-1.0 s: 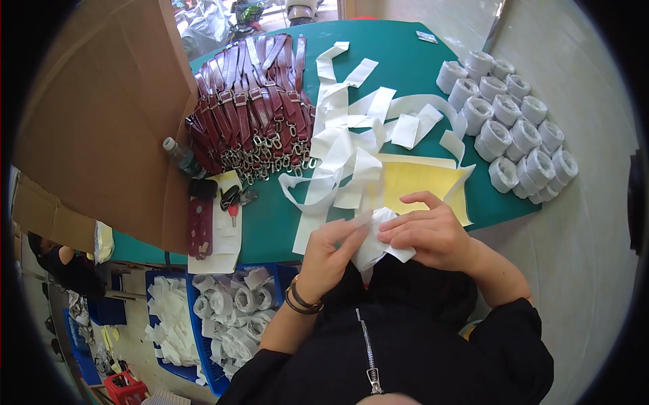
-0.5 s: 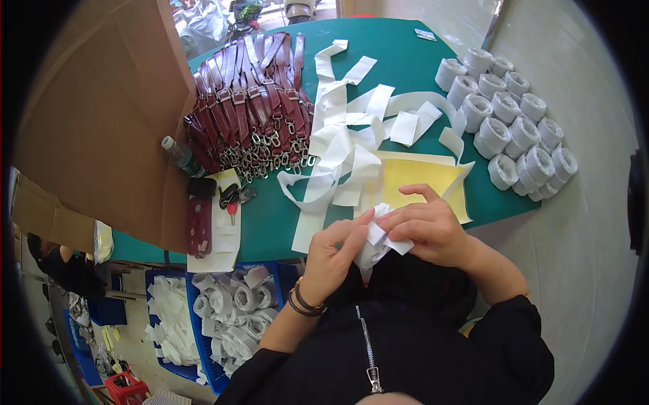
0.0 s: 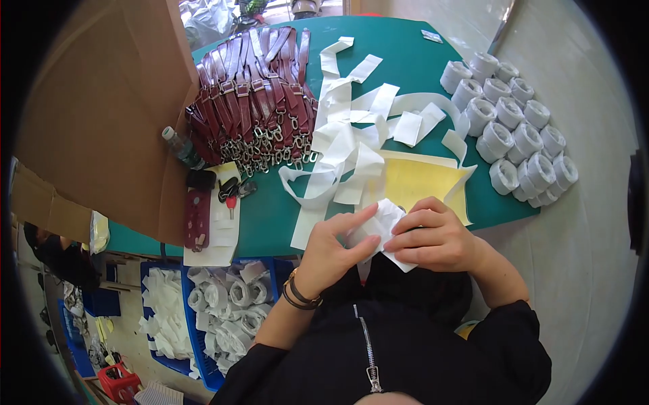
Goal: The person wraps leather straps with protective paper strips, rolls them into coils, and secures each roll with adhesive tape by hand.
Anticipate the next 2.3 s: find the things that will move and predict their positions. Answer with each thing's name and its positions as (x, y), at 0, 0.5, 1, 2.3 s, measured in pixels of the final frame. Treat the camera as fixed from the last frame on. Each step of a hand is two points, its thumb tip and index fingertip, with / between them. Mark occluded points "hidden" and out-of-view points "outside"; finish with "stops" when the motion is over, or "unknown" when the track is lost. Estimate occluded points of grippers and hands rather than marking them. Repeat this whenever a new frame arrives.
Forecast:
left hand: (374, 241)/(374, 206) (373, 247)/(376, 203) (371, 230)/(369, 200) (373, 234)/(364, 216)
right hand: (404, 257)/(405, 258) (385, 240)/(389, 232) (395, 253)/(399, 250) (390, 247)/(393, 244)

